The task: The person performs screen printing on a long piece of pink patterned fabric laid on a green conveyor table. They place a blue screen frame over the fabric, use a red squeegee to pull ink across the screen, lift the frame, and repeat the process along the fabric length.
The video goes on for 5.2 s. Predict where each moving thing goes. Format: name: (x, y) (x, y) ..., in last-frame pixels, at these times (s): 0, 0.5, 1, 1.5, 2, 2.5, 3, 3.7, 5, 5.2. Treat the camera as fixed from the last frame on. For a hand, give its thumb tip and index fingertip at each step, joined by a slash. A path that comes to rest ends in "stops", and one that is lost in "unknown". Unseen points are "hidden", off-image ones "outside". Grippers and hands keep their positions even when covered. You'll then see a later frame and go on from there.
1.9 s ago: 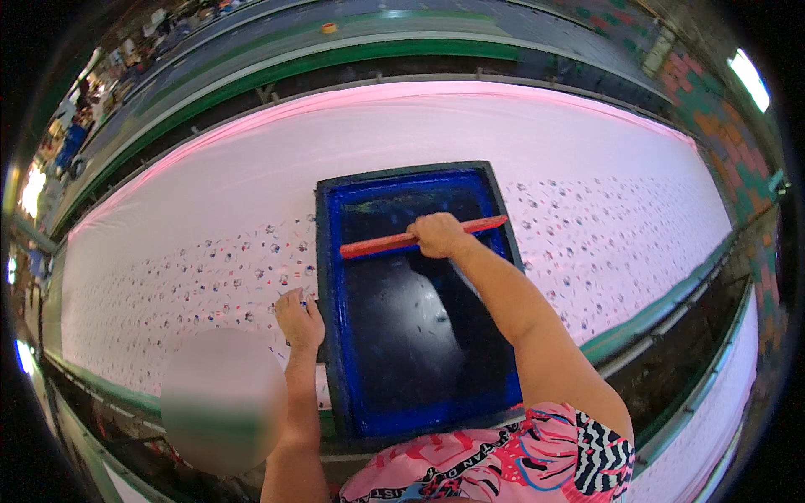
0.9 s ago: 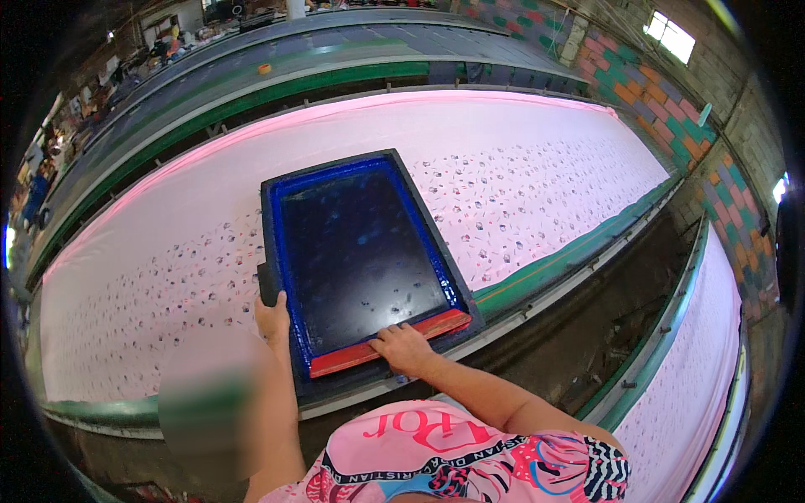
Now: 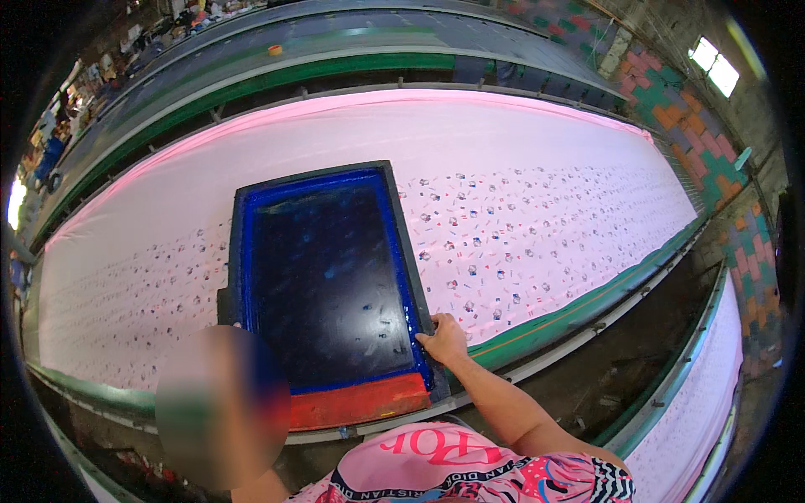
blue screen printing frame: (327, 289) (339, 278) (459, 233) (526, 231) (534, 237) stops
red squeegee: (356, 402) (356, 402) (356, 402) (356, 402) (356, 402) (356, 402) (562, 317) (559, 286) (514, 175) (528, 201)
left hand: (234, 326)/(224, 325) (235, 320)/(231, 317) (363, 269)/(353, 265) (467, 263)/(456, 261) (486, 266)/(475, 264) (484, 262)/(465, 258) (482, 241)/(472, 231) (471, 233)/(461, 227) stops
right hand: (418, 336)/(433, 320) (430, 315)/(441, 303) (542, 262)/(546, 255) (587, 263)/(590, 256) (593, 265)/(596, 257) (598, 299)/(593, 284) (586, 313)/(575, 305) (571, 287)/(561, 277) (523, 176)/(513, 173) (536, 202)/(526, 199)

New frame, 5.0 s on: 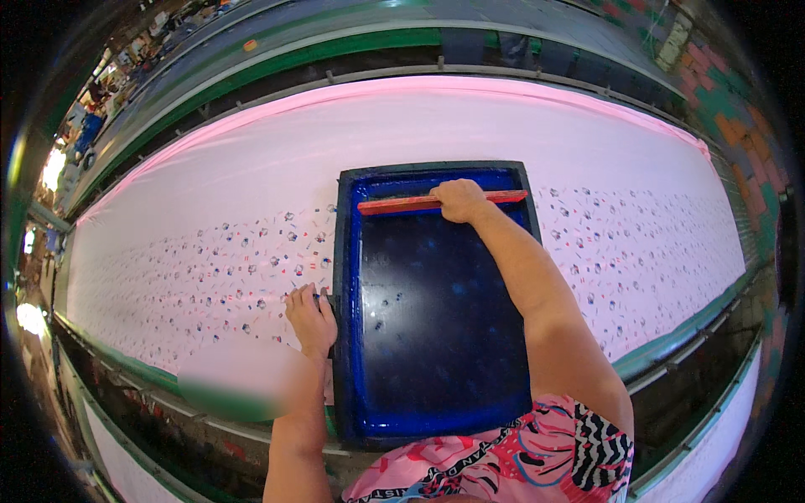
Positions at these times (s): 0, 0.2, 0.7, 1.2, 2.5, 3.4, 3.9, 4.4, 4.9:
blue screen printing frame: (440, 302) (440, 302) (440, 302) (445, 297) (444, 300) (616, 264) (631, 260) (637, 266) (634, 268)
red squeegee: (443, 201) (446, 246) (453, 384) (452, 413) (449, 419) (449, 419) (449, 419) (667, 346) (669, 338)
left hand: (322, 299)/(312, 285) (323, 293)/(312, 281) (328, 285)/(317, 273) (327, 304)/(319, 304) (321, 321)/(311, 317) (561, 286)/(552, 281) (595, 288)/(586, 285) (598, 291)/(588, 288) (595, 266)/(582, 249)
right hand: (445, 206)/(435, 200) (448, 251)/(436, 243) (457, 387)/(443, 377) (433, 431)/(438, 406) (530, 352)/(543, 338) (666, 299)/(667, 292) (675, 298)/(677, 290) (669, 350)/(670, 335) (670, 349)/(667, 337)

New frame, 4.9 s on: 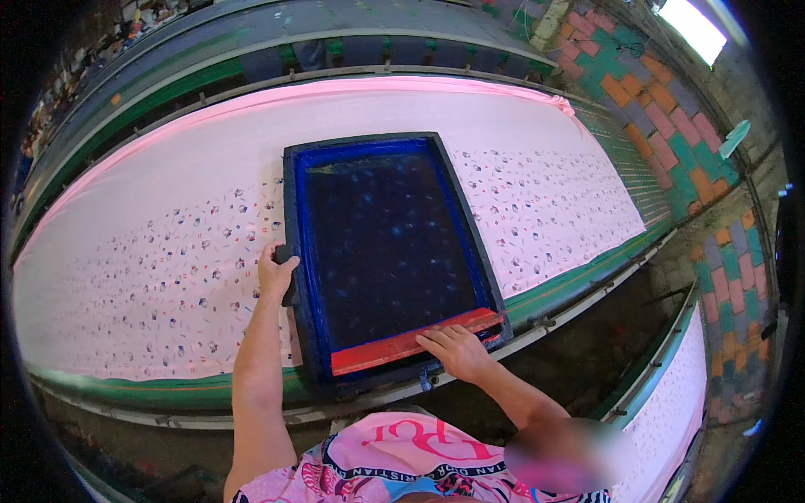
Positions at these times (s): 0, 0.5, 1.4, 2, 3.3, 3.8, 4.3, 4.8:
red squeegee: (418, 342) (425, 356) (372, 177) (374, 154) (418, 342) (417, 356) stops
left hand: (297, 259)/(283, 242) (302, 255)/(289, 239) (285, 258)/(269, 250) (282, 262)/(267, 254) (286, 267)/(274, 267) (283, 279)/(269, 282) (282, 286)/(269, 288) (283, 280)/(276, 280)
right hand: (438, 355)/(420, 339) (434, 362)/(414, 350) (374, 183)/(361, 175) (375, 160)/(367, 154) (415, 350)/(408, 341) (453, 339)/(451, 318) (473, 302)/(483, 283) (488, 287)/(496, 273)

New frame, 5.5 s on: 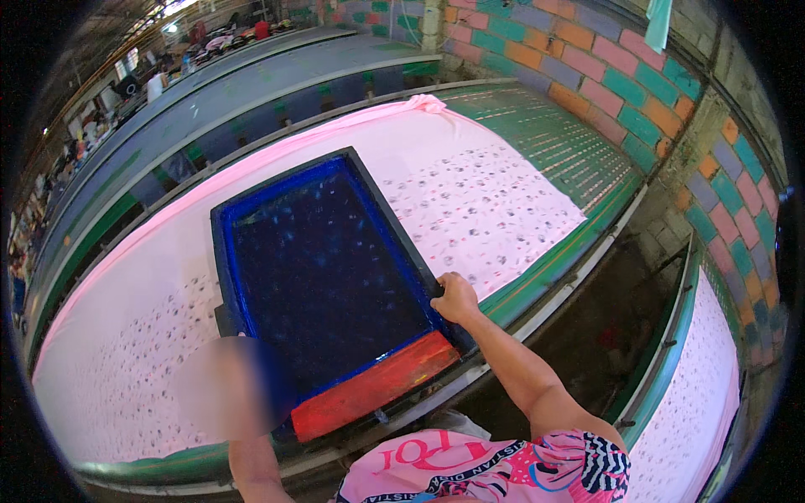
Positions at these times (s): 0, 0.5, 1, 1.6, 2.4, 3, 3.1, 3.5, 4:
blue screen printing frame: (330, 287) (393, 265) (403, 262) (401, 271) (409, 272) (400, 266) stops
red squeegee: (377, 386) (377, 386) (377, 386) (461, 349) (471, 350) (393, 244) (382, 225) (362, 183) (388, 218)
left hand: (240, 336)/(235, 336) (310, 318)/(298, 320) (327, 313)/(314, 316) (315, 292)/(294, 286) (326, 288)/(316, 281) (306, 290)/(309, 290) stops
right hand: (435, 301)/(440, 286) (494, 280)/(496, 268) (501, 277)/(502, 262) (489, 351)/(470, 340) (480, 355)/(460, 348) (397, 248)/(383, 245) (381, 228)/(372, 227) (362, 188)/(352, 186) (388, 226)/(379, 226)

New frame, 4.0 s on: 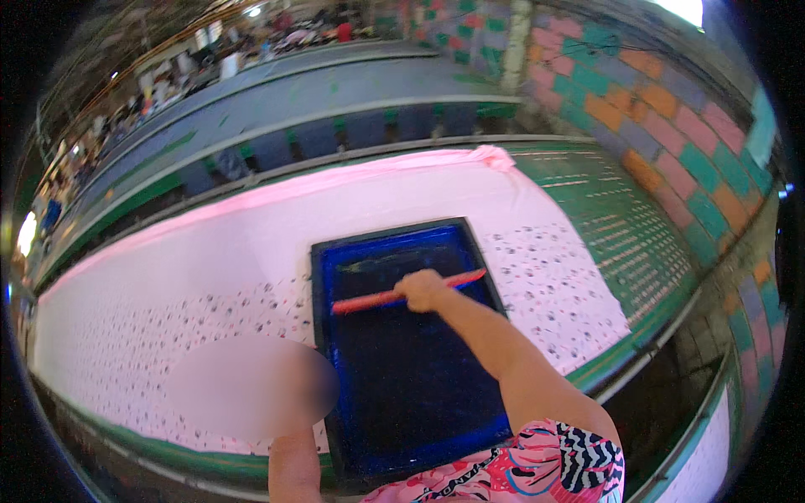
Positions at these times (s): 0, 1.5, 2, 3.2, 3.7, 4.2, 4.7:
blue screen printing frame: (413, 350) (413, 350) (413, 350) (413, 350) (411, 350) (418, 349) (523, 297)
red squeegee: (410, 292) (454, 454) stops
mint green rag: hidden hidden (687, 140) (595, 193) stops
left hand: (305, 349)/(308, 350) (259, 349)/(243, 343) (290, 360)/(275, 353) (282, 385)/(254, 380) (303, 379)/(282, 370) (309, 381)/(296, 374) (420, 331)/(404, 323)
right hand: (407, 301)/(398, 297) (747, 122)/(758, 124) (703, 211)/(701, 213) (533, 363)/(531, 346) (503, 386)/(511, 374) (513, 379)/(522, 367) (592, 319)/(594, 310)

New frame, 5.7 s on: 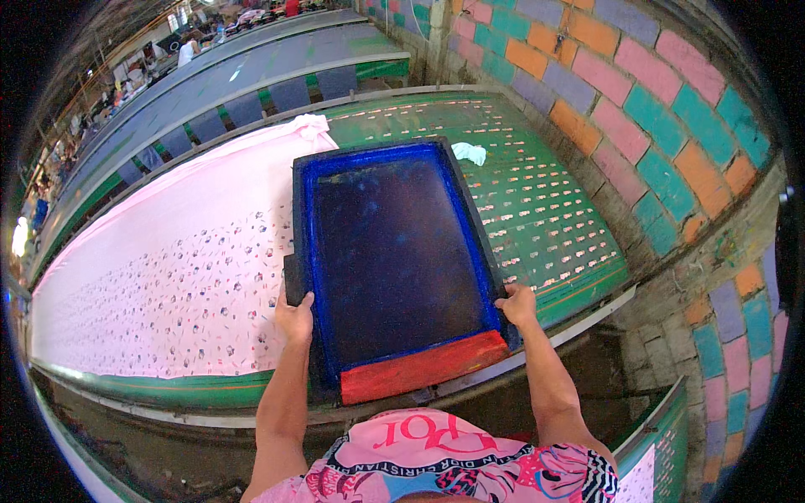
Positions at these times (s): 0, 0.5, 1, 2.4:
red squeegee: (425, 367) (425, 367) (420, 362) (404, 300)
left hand: (310, 295)/(297, 285) (311, 298)/(298, 288) (316, 270)/(305, 256) (308, 275)/(297, 265)
right hand: (494, 305)/(505, 290) (473, 335)/(474, 318) (458, 370)/(443, 353) (403, 312)/(396, 302)

